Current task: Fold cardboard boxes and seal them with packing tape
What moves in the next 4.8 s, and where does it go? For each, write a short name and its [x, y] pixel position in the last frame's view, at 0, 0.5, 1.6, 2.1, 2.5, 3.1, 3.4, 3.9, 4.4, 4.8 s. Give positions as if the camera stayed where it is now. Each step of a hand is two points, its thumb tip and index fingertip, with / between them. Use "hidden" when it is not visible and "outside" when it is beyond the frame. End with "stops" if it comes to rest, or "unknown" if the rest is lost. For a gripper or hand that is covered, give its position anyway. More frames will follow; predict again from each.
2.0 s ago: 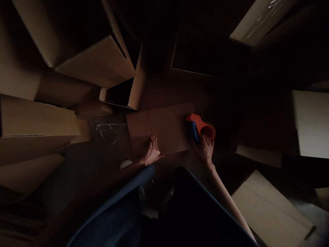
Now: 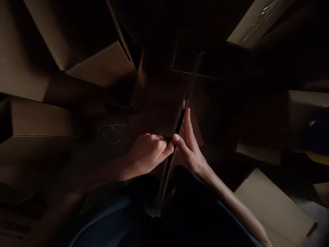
small brown cardboard box: [177, 134] [177, 124] [176, 118] [180, 120] [182, 118] [188, 119] [186, 110] [184, 119] [186, 117] [182, 115]
left hand: [175, 141]/[163, 153] [177, 124]/[167, 134] [136, 109]/[119, 122] [144, 108]/[132, 124] [156, 100]/[153, 102] [150, 122]/[134, 132] [137, 102]/[128, 116] [138, 117]/[123, 126] [141, 113]/[127, 124] [140, 107]/[127, 118]
right hand: [173, 135]/[189, 107] [179, 120]/[195, 96] [205, 127]/[241, 101] [206, 134]/[191, 120] [190, 132]/[189, 135] [186, 130]/[189, 134] [189, 135]/[186, 132] [193, 131]/[189, 127] [212, 127]/[246, 104] [216, 128]/[227, 109]

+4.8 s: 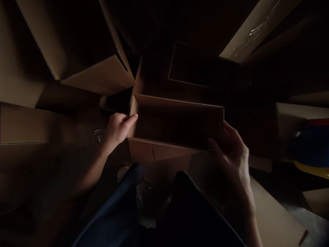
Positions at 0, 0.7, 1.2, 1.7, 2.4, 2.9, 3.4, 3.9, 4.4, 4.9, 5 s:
small brown cardboard box: [178, 125] [177, 126] [176, 127] [176, 127] [174, 122] [176, 127] [175, 129] [174, 129] [172, 130] stops
left hand: [137, 116]/[123, 127] [135, 124]/[132, 128] [152, 127]/[139, 131] [149, 121]/[137, 101] [159, 114]/[145, 86] unknown

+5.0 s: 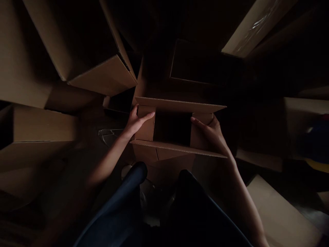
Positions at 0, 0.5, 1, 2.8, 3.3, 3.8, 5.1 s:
left hand: [154, 113]/[148, 106] [156, 117]/[148, 104] [156, 116]/[147, 103] [155, 116]/[148, 105] [150, 129]/[147, 120] [162, 141]/[155, 137] [163, 143]/[156, 132]
right hand: [192, 118]/[199, 109] [193, 119]/[200, 109] [193, 119]/[201, 108] [194, 119]/[200, 114] [195, 117]/[202, 109] [195, 117]/[201, 110] [233, 112]/[232, 109]

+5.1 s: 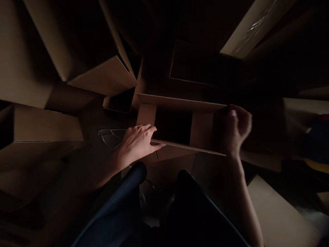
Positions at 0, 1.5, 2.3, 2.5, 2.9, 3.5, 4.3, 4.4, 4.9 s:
left hand: [162, 143]/[155, 132] [159, 139]/[156, 140] [165, 139]/[154, 137] [169, 137]/[154, 135] [169, 124]/[156, 127] [174, 122]/[171, 124] stops
right hand: [232, 112]/[231, 109] [184, 142]/[188, 145] [181, 140]/[188, 142] [180, 140]/[187, 139] [180, 126]/[186, 129] [184, 119]/[188, 128] [177, 116]/[177, 123] stops

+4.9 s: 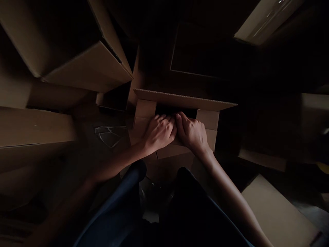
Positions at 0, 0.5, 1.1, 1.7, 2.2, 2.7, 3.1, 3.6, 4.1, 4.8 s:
left hand: [174, 124]/[174, 123] [176, 124]/[178, 106] [177, 122]/[183, 101] [177, 121]/[183, 99] [177, 122]/[183, 100] [178, 123]/[180, 100] [181, 123]/[182, 100] [181, 125]/[182, 103] [180, 125]/[181, 103] [177, 127]/[177, 119]
right hand: [176, 116]/[176, 122] [180, 120]/[179, 107] [180, 117]/[189, 93] [179, 117]/[188, 95] [183, 118]/[187, 97] [184, 118]/[187, 100] [184, 120]/[187, 101] [185, 121]/[187, 103] [186, 121]/[187, 104] [184, 122]/[183, 120]

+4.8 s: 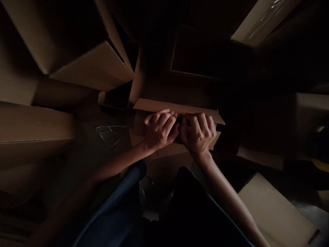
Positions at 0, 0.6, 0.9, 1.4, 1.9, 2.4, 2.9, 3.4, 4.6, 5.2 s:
left hand: [177, 124]/[177, 117] [177, 123]/[175, 122] [177, 123]/[174, 122] [178, 120]/[174, 122] [178, 120]/[173, 124] [177, 126]/[174, 125] [176, 124]/[175, 123] [154, 117]/[140, 100] stops
right hand: [184, 120]/[183, 118] [185, 119]/[184, 124] [184, 120]/[184, 124] [186, 116]/[184, 114] [185, 115]/[182, 110] [180, 115]/[178, 106] [180, 108]/[182, 101] [180, 108]/[183, 111] [169, 104]/[172, 96] [171, 105]/[173, 95]

